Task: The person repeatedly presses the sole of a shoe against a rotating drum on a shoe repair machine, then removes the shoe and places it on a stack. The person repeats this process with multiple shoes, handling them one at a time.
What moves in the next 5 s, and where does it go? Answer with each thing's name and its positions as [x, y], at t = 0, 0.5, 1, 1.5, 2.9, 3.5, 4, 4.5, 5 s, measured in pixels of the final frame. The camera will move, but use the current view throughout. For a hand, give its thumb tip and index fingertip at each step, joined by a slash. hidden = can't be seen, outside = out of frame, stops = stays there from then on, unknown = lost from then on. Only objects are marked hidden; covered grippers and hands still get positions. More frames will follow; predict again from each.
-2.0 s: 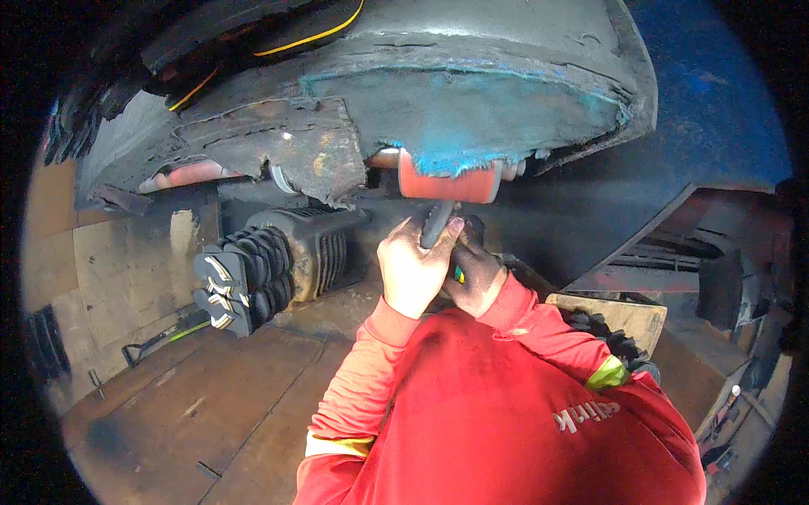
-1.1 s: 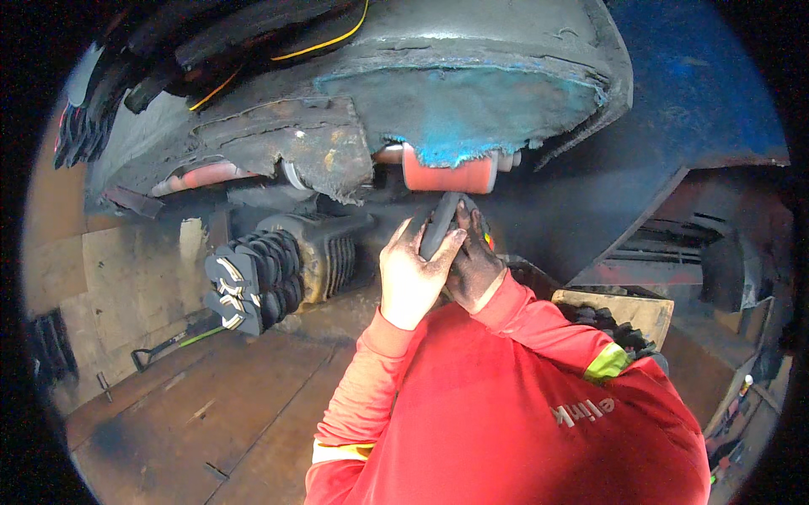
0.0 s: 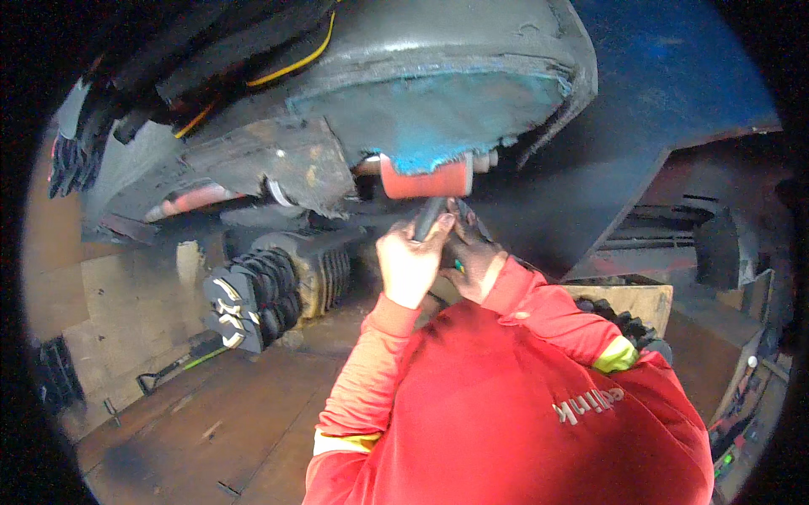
black flip-flop with rainbow straps: [435, 223] [433, 233] [438, 225] [208, 371] hidden hidden hidden hidden hidden
black flip-flop with red and blue straps: hidden hidden hidden hidden hidden hidden hidden [649, 352] [585, 336]
left hand: [444, 217]/[435, 214] [440, 254]/[414, 229] [448, 234]/[430, 230] [170, 379]/[168, 374] unknown
right hand: [439, 271]/[431, 224] [425, 277]/[414, 239] [433, 273]/[417, 235] [399, 389]/[363, 362] unknown

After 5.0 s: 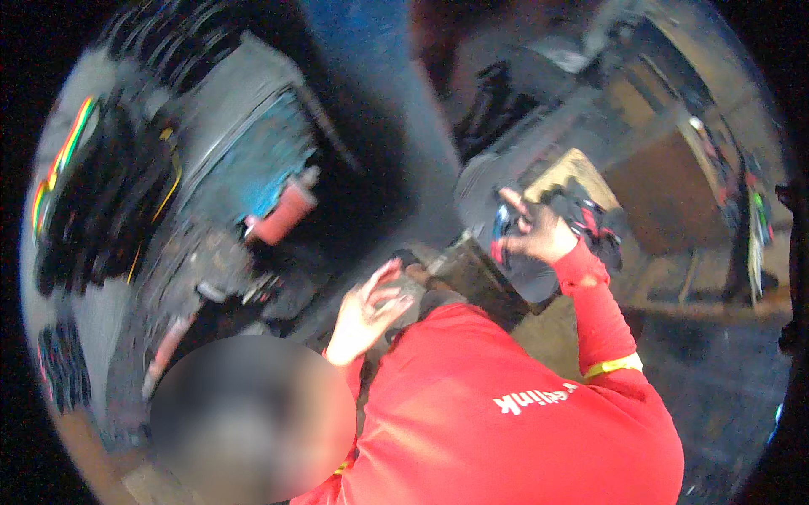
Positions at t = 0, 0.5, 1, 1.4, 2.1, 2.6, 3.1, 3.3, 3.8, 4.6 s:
black flip-flop with red and blue straps: [503, 227] [346, 249] [323, 246] [320, 251] [323, 253] [322, 254] [324, 249] [322, 263] [310, 281] [307, 268]
left hand: [404, 300]/[391, 260] [345, 257]/[338, 264] [317, 246]/[309, 252] [317, 246]/[310, 253] [321, 247]/[316, 262] [322, 254]/[313, 261] [330, 251]/[320, 256] [334, 271]/[308, 271] [323, 282]/[286, 276] [314, 273]/[296, 268]
right hand: [508, 245]/[510, 196] [363, 285]/[336, 248] [334, 289]/[310, 259] [337, 292]/[315, 259] [343, 294]/[320, 252] [344, 294]/[316, 251] [343, 282]/[323, 255] [348, 289]/[327, 255] [322, 249]/[310, 254] [330, 244]/[324, 253]

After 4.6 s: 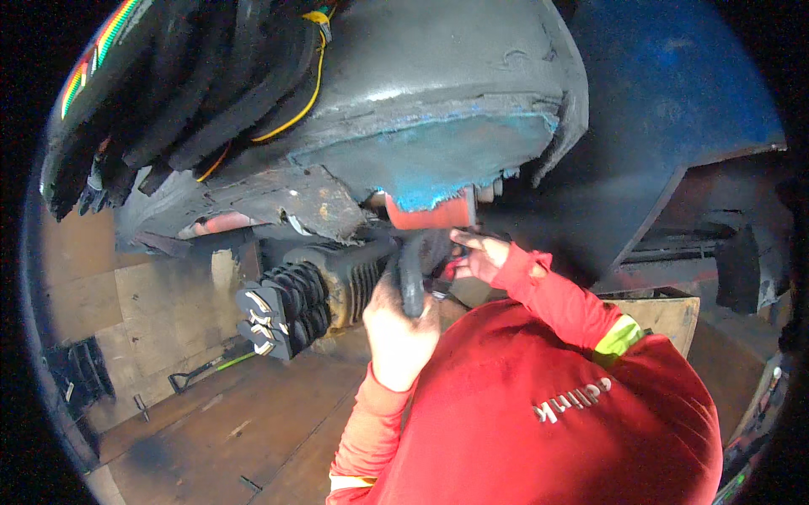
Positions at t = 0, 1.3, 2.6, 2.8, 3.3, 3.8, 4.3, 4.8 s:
black flip-flop with red and blue straps: [417, 259] [423, 272] [419, 286] [419, 298] [403, 285] [405, 278] [400, 313] [416, 299]
left hand: [422, 294]/[407, 273] [421, 324]/[402, 275] [414, 347]/[394, 296] [404, 368]/[381, 317] [398, 346]/[374, 298] [402, 338]/[379, 293] [395, 385]/[366, 341] [412, 372]/[386, 329]
right hand: [454, 238]/[441, 238] [458, 242]/[446, 226] [459, 251]/[448, 236] [460, 269]/[449, 248] [440, 249]/[426, 246] [435, 245]/[430, 223] [434, 274]/[445, 230] [448, 262]/[459, 217]

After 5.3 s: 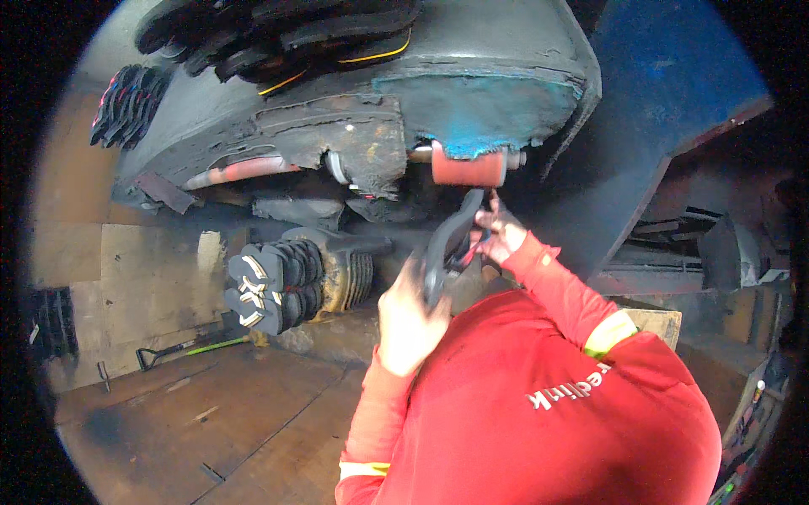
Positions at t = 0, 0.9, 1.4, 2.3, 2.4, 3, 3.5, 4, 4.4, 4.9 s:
black flip-flop with red and blue straps: [449, 242] [432, 277] [449, 269] [457, 268] [458, 256] [461, 266] [469, 264] [467, 232] [460, 239] [476, 255]
left hand: [444, 296]/[426, 262] [453, 258]/[450, 227] [470, 223]/[469, 217] [476, 233]/[475, 213] [470, 244]/[459, 211] [472, 222]/[465, 211] [481, 235]/[473, 207] [481, 233]/[468, 209] [470, 217]/[452, 222] [481, 210]/[465, 224]
right hand: [471, 220]/[479, 185] [444, 287]/[468, 208] [460, 249]/[454, 214] [465, 260]/[467, 201] [457, 276]/[475, 201] [461, 249]/[463, 200] [469, 265]/[478, 196] [461, 269]/[468, 208] [459, 274]/[450, 239] [477, 266]/[469, 237]

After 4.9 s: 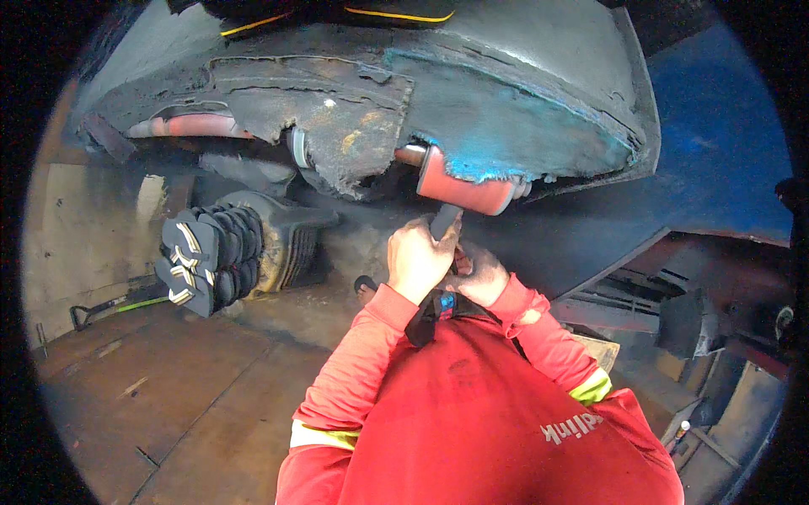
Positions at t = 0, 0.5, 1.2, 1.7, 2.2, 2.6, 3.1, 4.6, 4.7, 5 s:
black flip-flop with red and blue straps: [439, 271] [445, 241] [438, 256] [437, 242] stops
left hand: [457, 225]/[433, 234] [460, 246]/[451, 228] [451, 227]/[423, 238] [455, 239]/[433, 249] [455, 232]/[431, 239] [458, 234]/[427, 239] [457, 234]/[421, 244] [456, 234]/[435, 234] [463, 238]/[441, 238] [437, 265]/[421, 241]
right hand: [436, 282]/[434, 247] [451, 278]/[453, 243] [426, 286]/[438, 245] [432, 279]/[441, 243] [439, 279]/[444, 249] [432, 276]/[440, 245] [426, 275]/[437, 235] [428, 270]/[431, 240] [422, 282]/[428, 241] [430, 280]/[446, 242]

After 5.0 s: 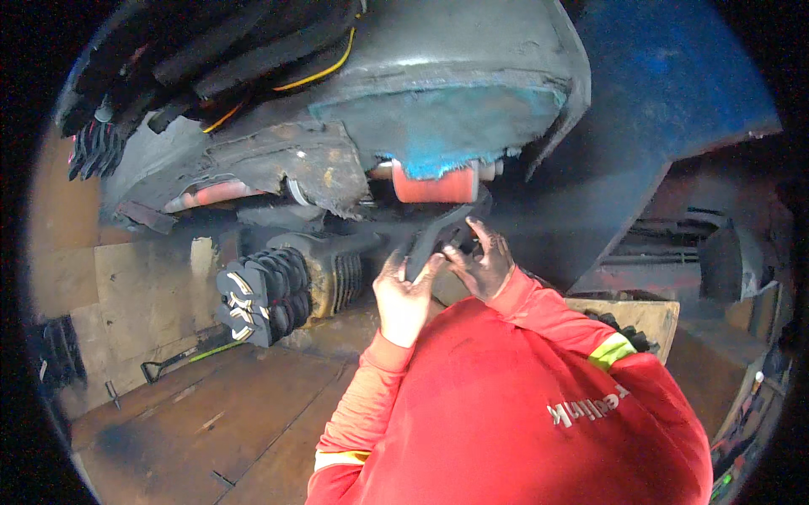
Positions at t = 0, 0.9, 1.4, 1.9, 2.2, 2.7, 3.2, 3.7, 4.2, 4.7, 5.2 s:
black flip-flop with red and blue straps: [440, 234] [429, 238] [439, 233] [433, 237] [431, 238] [428, 237] [430, 243] [436, 237] [428, 279] [455, 282] [437, 291]
left hand: [441, 260]/[423, 242] [439, 235]/[430, 228] [443, 238]/[433, 237] [436, 246]/[427, 235] [434, 247]/[427, 239] [437, 244]/[429, 236] [430, 250]/[423, 241] [434, 248]/[427, 233] [395, 315]/[392, 290] [299, 276]/[396, 266] [374, 339]/[399, 298]
right hand: [450, 276]/[451, 238] [458, 228]/[442, 227] [471, 231]/[455, 227] [465, 231]/[448, 225] [466, 234]/[451, 225] [469, 231]/[450, 228] [466, 235]/[445, 230] [468, 227]/[449, 228] [493, 238]/[488, 229] [552, 261]/[557, 241] [477, 247]/[503, 224]

